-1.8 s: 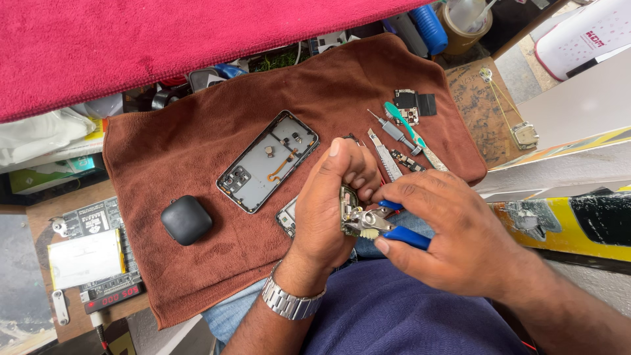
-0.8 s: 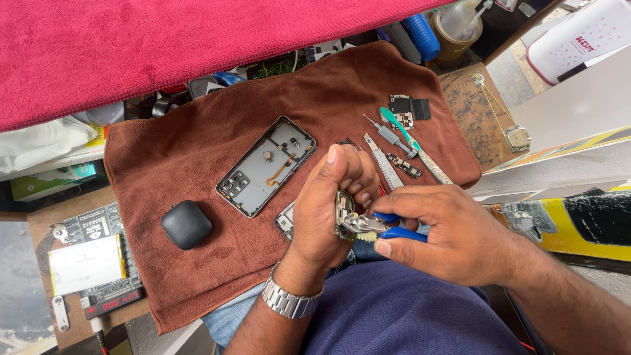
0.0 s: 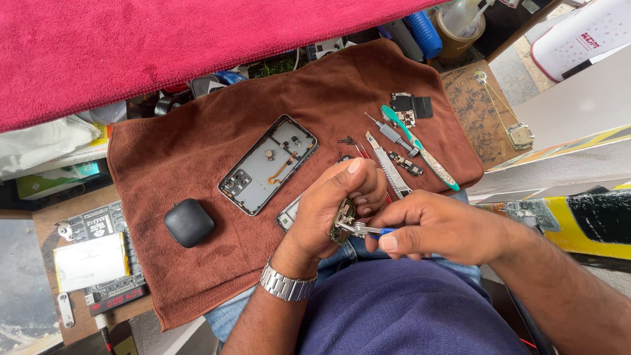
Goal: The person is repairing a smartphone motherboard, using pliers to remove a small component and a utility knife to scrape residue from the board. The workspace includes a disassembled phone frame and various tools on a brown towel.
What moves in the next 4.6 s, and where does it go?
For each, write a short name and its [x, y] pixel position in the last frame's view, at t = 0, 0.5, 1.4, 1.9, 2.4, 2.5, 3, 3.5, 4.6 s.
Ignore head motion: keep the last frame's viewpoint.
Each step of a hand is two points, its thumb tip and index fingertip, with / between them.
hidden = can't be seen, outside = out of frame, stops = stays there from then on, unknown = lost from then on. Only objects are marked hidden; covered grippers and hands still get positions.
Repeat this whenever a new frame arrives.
blue-handled cutting pliers: [378, 232] [379, 216] [381, 212] [382, 211] [383, 221] [385, 219] [397, 208] [420, 227] [374, 232]
green phone motherboard: [342, 221] [339, 202] [342, 198] [343, 198] [343, 213] [344, 212] [334, 210] [354, 207] [328, 208]
left hand: [355, 162]/[350, 198] [330, 140]/[338, 176] [316, 139]/[331, 172] [318, 143]/[336, 173] [317, 142]/[339, 184] [318, 143]/[340, 184] [284, 147]/[326, 186] [298, 159]/[355, 192] [268, 152]/[320, 185]
right hand: [389, 244]/[374, 253] [376, 237]/[360, 218] [371, 231]/[372, 189] [369, 226]/[378, 187] [373, 243]/[372, 202] [377, 242]/[372, 202] [393, 229]/[379, 205] [373, 224]/[394, 214] [368, 251]/[363, 209]

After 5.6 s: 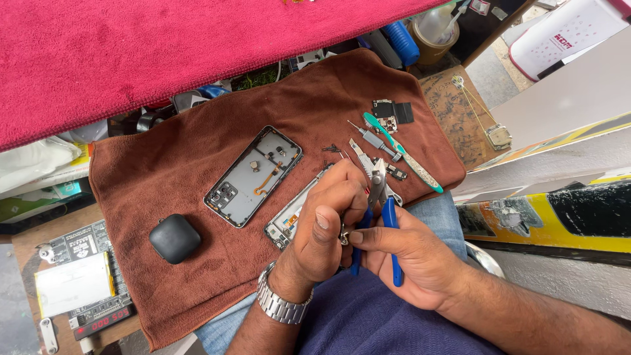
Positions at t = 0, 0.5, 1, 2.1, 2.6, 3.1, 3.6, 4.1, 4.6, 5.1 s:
blue-handled cutting pliers: [380, 207] [402, 211] [374, 265] [378, 240] [375, 232] [370, 241] [369, 242] [376, 234] [375, 229] [375, 226]
green phone motherboard: [344, 235] [330, 224] [329, 230] [339, 224] [337, 219] [341, 224] stops
left hand: [320, 217]/[344, 222] [283, 184]/[325, 206] [286, 214]/[329, 222] [320, 165]/[339, 215] [310, 168]/[338, 210] [317, 166]/[342, 213] [312, 163]/[342, 213] [321, 159]/[338, 206] [308, 155]/[337, 204] [325, 160]/[338, 198]
right hand: [359, 230]/[350, 214] [375, 231]/[371, 214] [366, 287]/[352, 249] [360, 251]/[375, 216] [366, 245]/[365, 195] [364, 253]/[354, 215] [351, 260]/[356, 213] [374, 229]/[376, 214] [370, 229]/[372, 205] [376, 222]/[374, 210]

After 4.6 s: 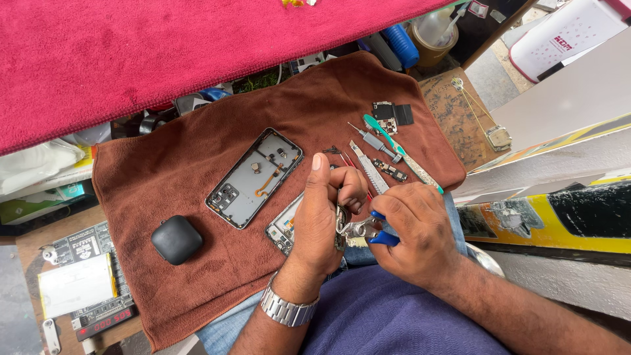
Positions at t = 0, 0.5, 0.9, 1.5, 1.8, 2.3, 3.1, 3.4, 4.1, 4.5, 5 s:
blue-handled cutting pliers: [376, 230] [376, 226] [379, 234] [375, 214] [382, 205] [376, 205] [371, 209] [369, 205] [385, 179] [390, 126] [343, 179]
green phone motherboard: [341, 223] [344, 222] [346, 224] [344, 218] [338, 211] [341, 212] [340, 217] [337, 213] [327, 211] [293, 199] [285, 210]
left hand: [310, 156]/[338, 204] [326, 161]/[340, 199] [341, 165]/[351, 202] [344, 163]/[350, 183] [329, 159]/[340, 180] [330, 159]/[341, 180] [344, 176]/[350, 186] [336, 169]/[343, 181] [325, 168]/[326, 183] [275, 161]/[281, 179] [243, 167]/[278, 181]
right hand: [371, 229]/[373, 205] [377, 222]/[375, 210] [386, 243]/[385, 231] [383, 227]/[373, 189] [374, 222]/[376, 182] [371, 219]/[368, 179] [362, 224]/[361, 186] [369, 213]/[371, 187] [374, 183]/[382, 167] [385, 136]/[386, 116] [342, 188]/[338, 167]

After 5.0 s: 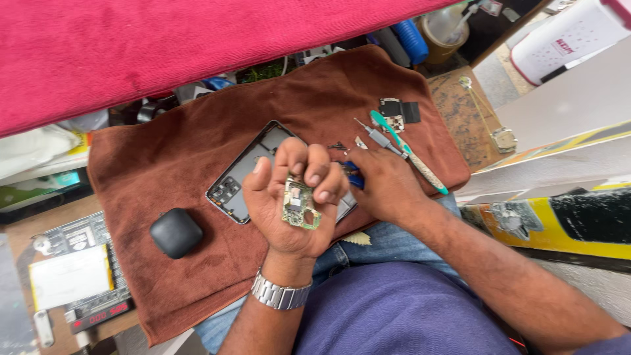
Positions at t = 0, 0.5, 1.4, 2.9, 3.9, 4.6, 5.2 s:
blue-handled cutting pliers: [353, 175] [406, 76] [373, 235] [377, 226] [373, 233] [374, 243] [381, 231]
green phone motherboard: [300, 204] [292, 209] [293, 203] [317, 219] [332, 228] [333, 243] [345, 232]
left hand: [258, 158]/[293, 174] [240, 161]/[280, 180] [247, 158]/[281, 183] [284, 156]/[302, 187] [314, 155]/[332, 197] [324, 170]/[334, 213] [322, 162]/[339, 201]
right hand: [351, 184]/[348, 163] [383, 107]/[393, 102] [378, 238]/[373, 227] [363, 245]/[365, 182] [357, 249]/[372, 205] [383, 254]/[366, 242] [368, 255]/[381, 199]

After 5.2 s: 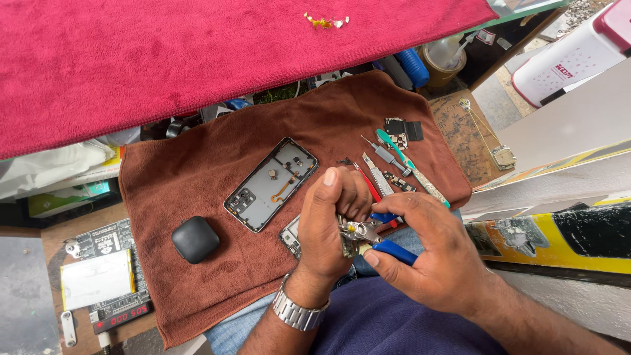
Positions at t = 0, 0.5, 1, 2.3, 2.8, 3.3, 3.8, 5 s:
blue-handled cutting pliers: [380, 236] [379, 236] [378, 236] [394, 221] [390, 217] [378, 227] [387, 226] [387, 242]
left hand: [327, 172]/[342, 208] [320, 173]/[335, 212] [316, 167]/[336, 209] [352, 162]/[358, 206] [334, 159]/[354, 202] [323, 166]/[348, 207] [318, 170]/[349, 206] [307, 156]/[335, 205]
right hand: [368, 258]/[380, 207] [374, 257]/[376, 223] [378, 256]/[370, 226] [394, 243]/[387, 212] [378, 236]/[392, 194] [390, 236]/[377, 227] [375, 246]/[390, 201] [375, 260]/[390, 215]

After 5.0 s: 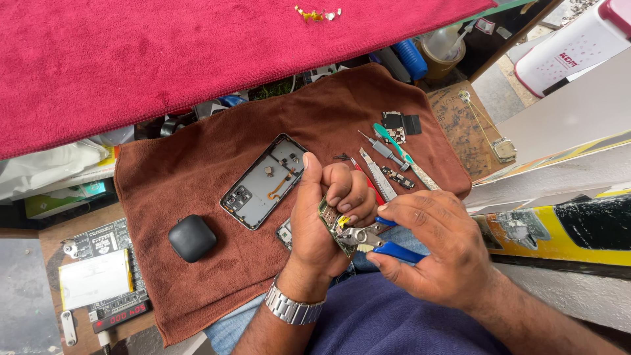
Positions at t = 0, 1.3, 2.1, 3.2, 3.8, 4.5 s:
blue-handled cutting pliers: [382, 240] [369, 239] [376, 234] [390, 211] [393, 219] [424, 205]
green phone motherboard: [337, 228] [337, 234] [334, 227] [347, 207] [333, 203] hidden
left hand: [300, 154]/[329, 203] [285, 173]/[323, 218] [276, 176]/[319, 217] [337, 201]/[340, 190] [308, 190]/[317, 183] [371, 212]/[372, 212]
right hand: [370, 258]/[384, 212] [383, 249]/[368, 240] [363, 256]/[381, 209] [386, 227]/[382, 204] [385, 243]/[402, 198] [385, 224]/[399, 201]

